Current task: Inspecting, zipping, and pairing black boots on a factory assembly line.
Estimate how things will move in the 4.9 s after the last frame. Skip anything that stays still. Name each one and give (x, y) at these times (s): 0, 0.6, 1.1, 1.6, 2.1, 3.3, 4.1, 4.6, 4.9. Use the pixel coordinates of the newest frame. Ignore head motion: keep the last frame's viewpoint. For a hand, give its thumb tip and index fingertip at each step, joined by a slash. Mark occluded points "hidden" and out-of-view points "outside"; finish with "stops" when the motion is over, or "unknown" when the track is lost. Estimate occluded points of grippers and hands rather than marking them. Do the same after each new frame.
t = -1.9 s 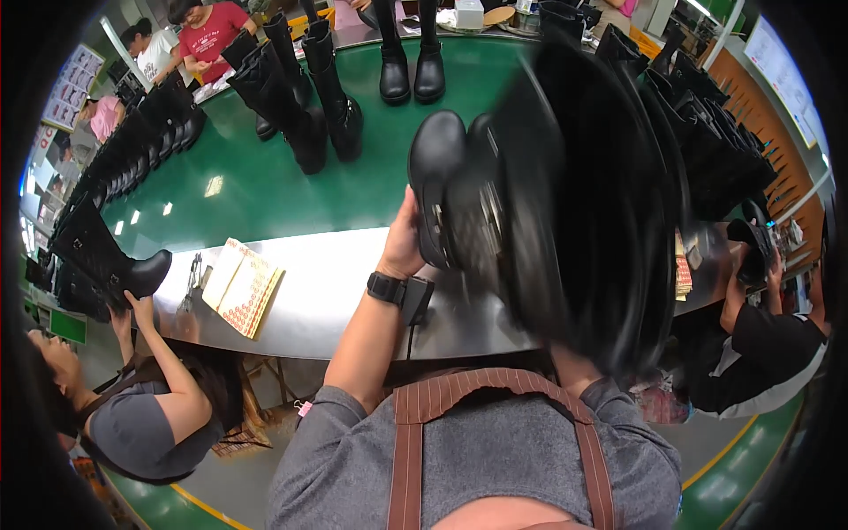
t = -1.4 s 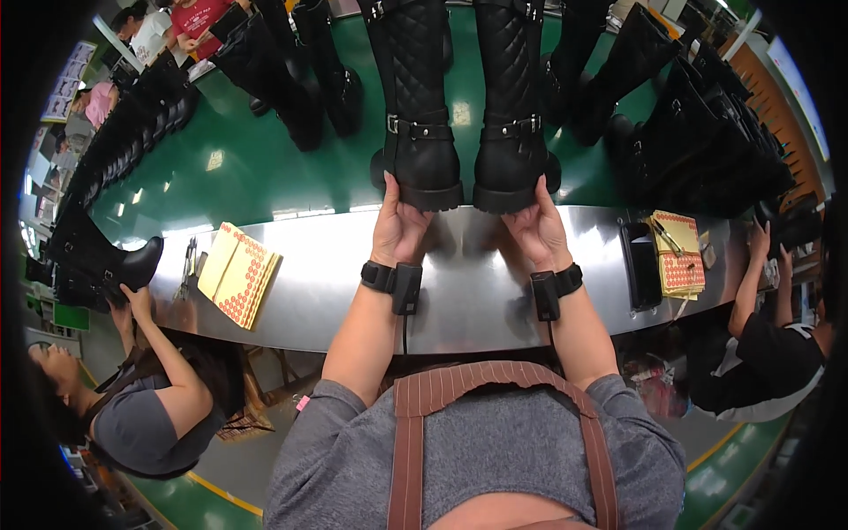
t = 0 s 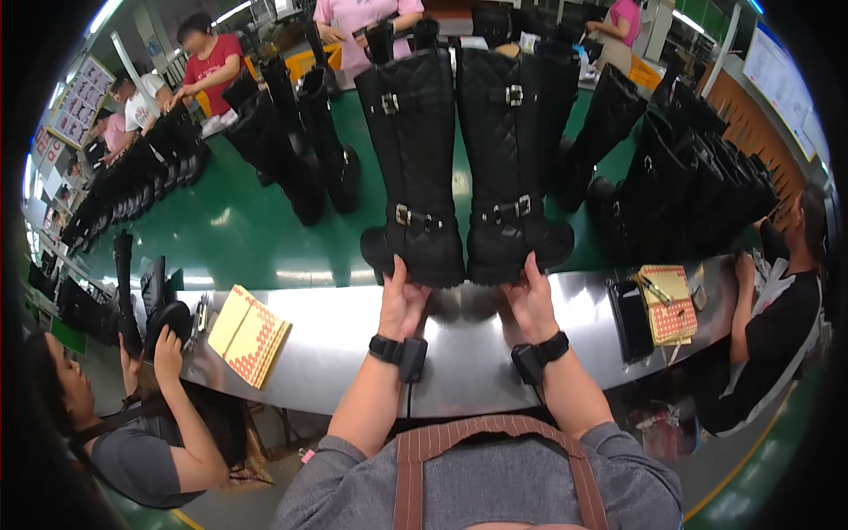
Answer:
tall black buckled boot: (413, 172) (415, 189) (442, 193) (570, 282) (557, 207) (471, 146) (451, 89) (468, 87) (468, 87)
tall black buckled boot: (507, 172) (506, 186) (515, 186) (582, 347) (520, 302) (423, 147) (418, 93) (437, 88) (437, 88)
tall black buckled boot: (537, 128) (537, 128) (537, 128) (537, 128) (537, 128) (537, 128) (537, 128) (537, 128) (523, 115)
tall black buckled boot: (596, 132) (596, 132) (596, 132) (596, 132) (596, 132) (596, 132) (596, 132) (596, 132) (565, 143)
left hand: (397, 257)/(400, 242) (396, 257)/(402, 242) (413, 267)/(449, 259) (480, 303)/(511, 312) (482, 335)/(474, 269) (346, 258)/(358, 246) (352, 263)/(362, 254) stops
right hand: (533, 252)/(517, 245) (535, 253)/(516, 249) (520, 267)/(517, 242) (561, 335)/(560, 273) (535, 355)/(545, 283) (466, 68)/(478, 57) (471, 46)/(480, 35) (563, 89)/(570, 41) (539, 70)/(563, 54)

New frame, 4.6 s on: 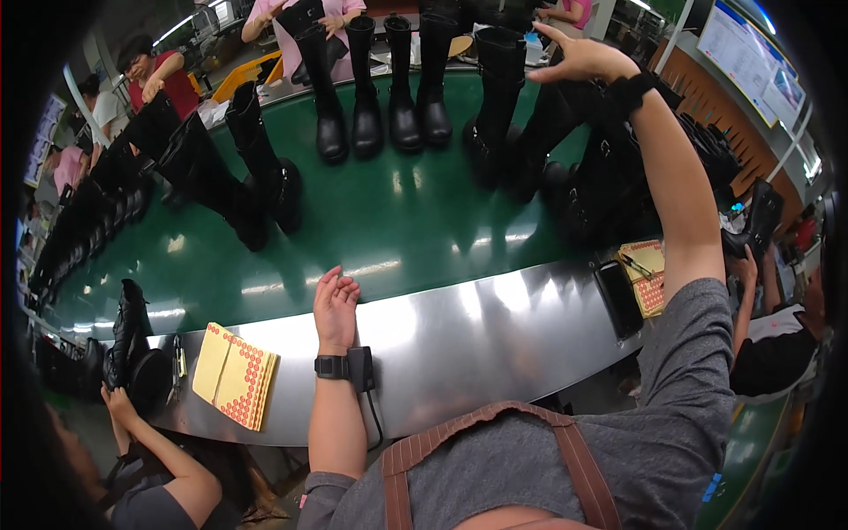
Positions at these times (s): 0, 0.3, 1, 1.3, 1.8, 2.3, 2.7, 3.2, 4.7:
tall black buckled boot: (494, 103) (495, 109) (488, 238) (410, 254) (385, 260) (437, 319) (463, 314) (460, 331) (421, 324)
tall black buckled boot: (543, 132) (534, 134) (657, 330) (581, 253) (602, 260) (681, 307) stops
left hand: (331, 278)/(337, 267) (334, 276)/(339, 266) (518, 332)/(455, 264) (467, 337)/(460, 313) (455, 351)/(426, 324) (421, 386)/(295, 370) (450, 261)/(440, 229) (474, 210)/(437, 235) (414, 331)/(234, 379)
right hand: (535, 81)/(537, 32) (506, 63)/(528, 45) (654, 386)/(725, 270) (558, 362)/(581, 281) (547, 322)/(554, 301) (594, 365)/(625, 353) (502, 220)/(502, 209) (477, 223)/(488, 240) (469, 329)/(479, 308)

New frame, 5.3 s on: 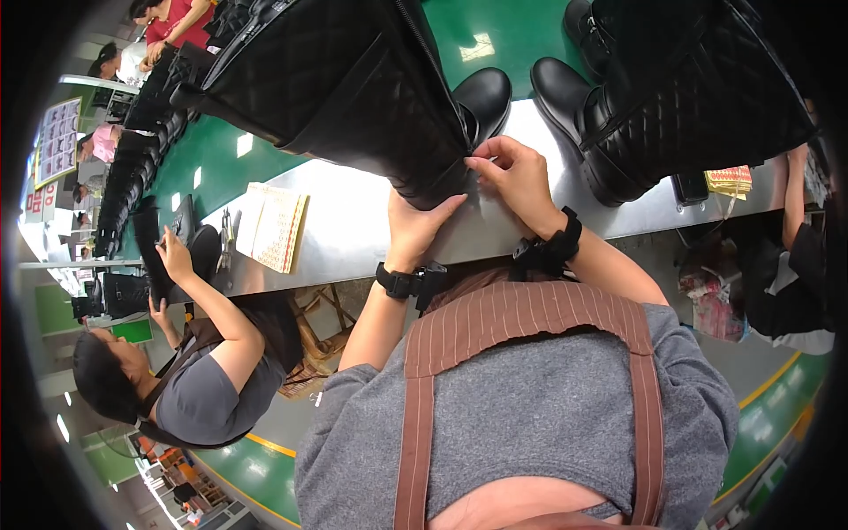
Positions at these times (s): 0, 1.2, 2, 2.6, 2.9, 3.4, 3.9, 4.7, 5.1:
tall black buckled boot: (371, 99) (373, 87) (362, 101) (362, 101) (373, 95) (390, 132) (355, 135) (591, 182) (411, 82)
tall black buckled boot: (669, 113) (669, 113) (682, 91) (681, 96) (669, 89) (643, 129) (656, 111) (537, 43) (512, 65)
left hand: (462, 199)/(430, 166) (461, 194)/(434, 171) (551, 181)/(545, 168) (445, 240)/(405, 236) (466, 189)/(447, 157) (443, 160)/(472, 141) (490, 159)/(483, 137) (423, 127)/(473, 118) (377, 161)/(421, 131)
right hand: (471, 160)/(477, 158) (416, 13)/(428, 60) (598, 183)/(619, 149) (611, 196)/(615, 152) (589, 177)/(597, 152) (615, 160)/(579, 143) (539, 166)/(545, 121) (593, 96)/(525, 100) (571, 110)/(523, 112)

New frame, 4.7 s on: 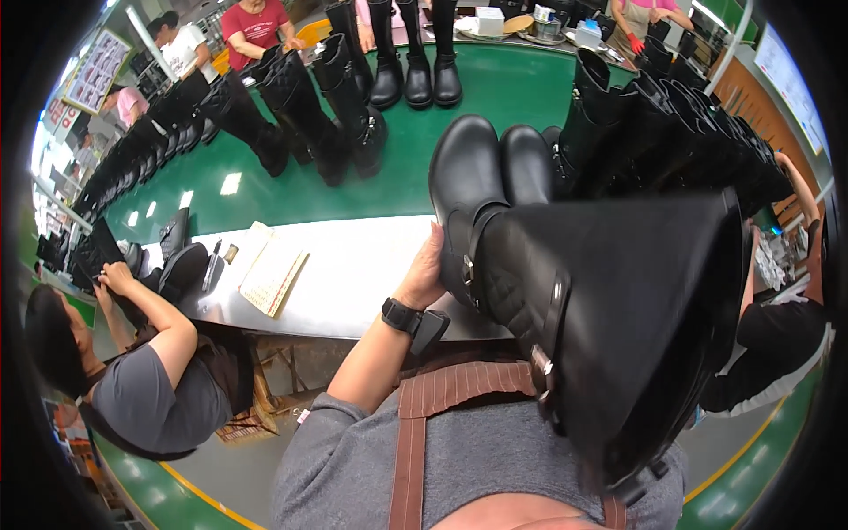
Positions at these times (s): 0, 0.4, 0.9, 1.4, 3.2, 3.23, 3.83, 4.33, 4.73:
tall black buckled boot: (556, 285) (429, 179) (413, 183) (403, 179) (355, 110) (350, 105) (299, 94) (293, 90) (419, 171)
tall black buckled boot: (537, 170) (512, 185) (491, 181) (486, 181) (562, 204) stops
small red sticker: hidden hidden hidden hidden hidden hidden (670, 258) (670, 256) (657, 233)
left hand: (431, 219)/(470, 221) (388, 237)/(428, 223) (379, 240)/(410, 226) (375, 244)/(403, 229) (403, 237)/(429, 234) (400, 238)/(424, 236) (381, 258)/(401, 261) (384, 259)/(405, 265) (409, 248)/(437, 248)
right hand: (568, 215)/(516, 213) (549, 225)/(510, 222) (540, 219)/(512, 215) (536, 223)/(509, 219) (544, 268)/(546, 245) (561, 264)/(563, 249) (675, 258)/(677, 251) (675, 256)/(675, 252) (680, 236)/(683, 237)

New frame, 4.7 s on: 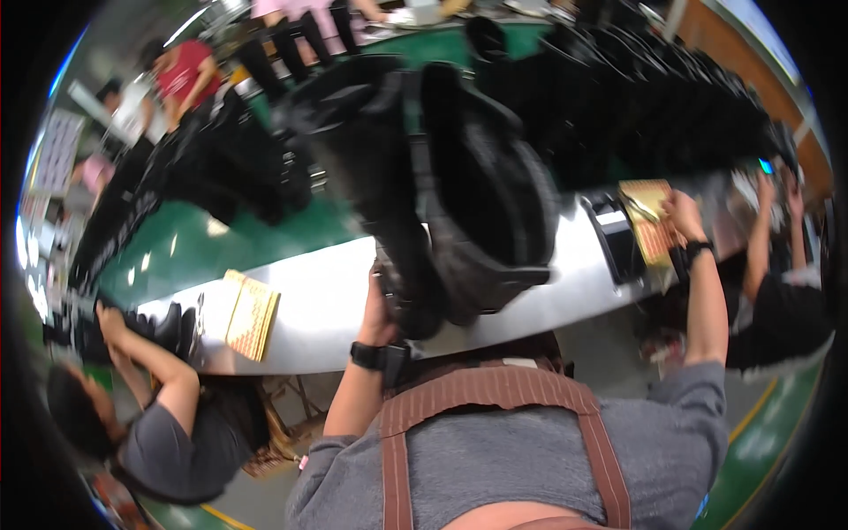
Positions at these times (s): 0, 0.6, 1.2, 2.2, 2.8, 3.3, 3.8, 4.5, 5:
tall black buckled boot: (371, 185) (418, 189) (457, 215) (353, 38) (376, 56) (376, 56) (376, 56) hidden hidden
tall black buckled boot: (484, 205) (484, 205) (484, 205) (394, 19) (411, 35) (411, 35) hidden hidden hidden
tall black buckled boot: (513, 99) (513, 99) (513, 99) (513, 99) (513, 99) (513, 99) (429, 163) (347, 222) (337, 222)
tall black buckled boot: (548, 106) (548, 106) (548, 106) (548, 106) (548, 106) (548, 106) (500, 158) (576, 208) (585, 206)
small red sticker: (633, 205) (382, 115) hidden hidden hidden hidden hidden hidden hidden
left hand: (372, 269)/(402, 262) (380, 255)/(419, 245) (373, 280)/(408, 270) (335, 247)/(352, 240) (339, 250)/(349, 245) (340, 246)/(348, 241) (456, 255)/(378, 190) (406, 283)/(383, 258) (405, 285)/(346, 262)
right hand: (664, 196)/(667, 197) (384, 103)/(394, 92) (481, 376)/(429, 161) outside outside (487, 101)/(486, 48) (460, 92)/(500, 57) (610, 196)/(627, 158) (424, 271)/(431, 266)

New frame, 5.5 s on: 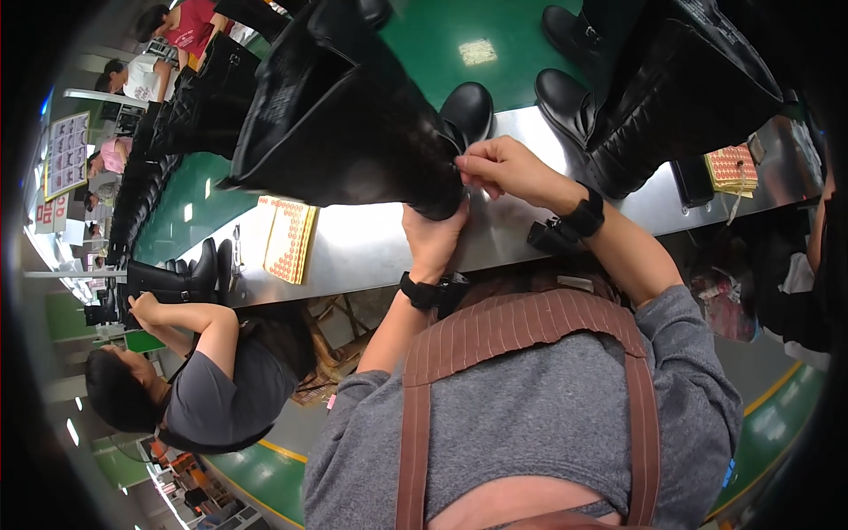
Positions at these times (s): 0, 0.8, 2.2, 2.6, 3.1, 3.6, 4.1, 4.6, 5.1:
tall black buckled boot: (364, 132) (394, 104) (377, 120) (377, 120) (377, 120) (365, 143) (391, 153) (360, 164) (606, 170)
tall black buckled boot: (656, 106) (656, 106) (663, 85) (658, 73) (649, 91) (643, 112) (643, 129) (650, 113) (552, 39)
left hand: (464, 200)/(433, 182) (362, 101)/(349, 40) (581, 151)/(572, 149) (605, 113)/(607, 140) (484, 233)/(466, 241) (478, 196)/(461, 158) (478, 188)/(479, 150) (496, 180)/(490, 159) (476, 193)/(441, 118)
right hand: (458, 162)/(471, 185) (424, 141)/(432, 164) (601, 172)/(613, 147) (605, 179)/(612, 159) (604, 198)/(602, 154) (588, 177)/(584, 150) (592, 168)/(563, 154) (547, 167)/(544, 139) (583, 107)/(541, 99)

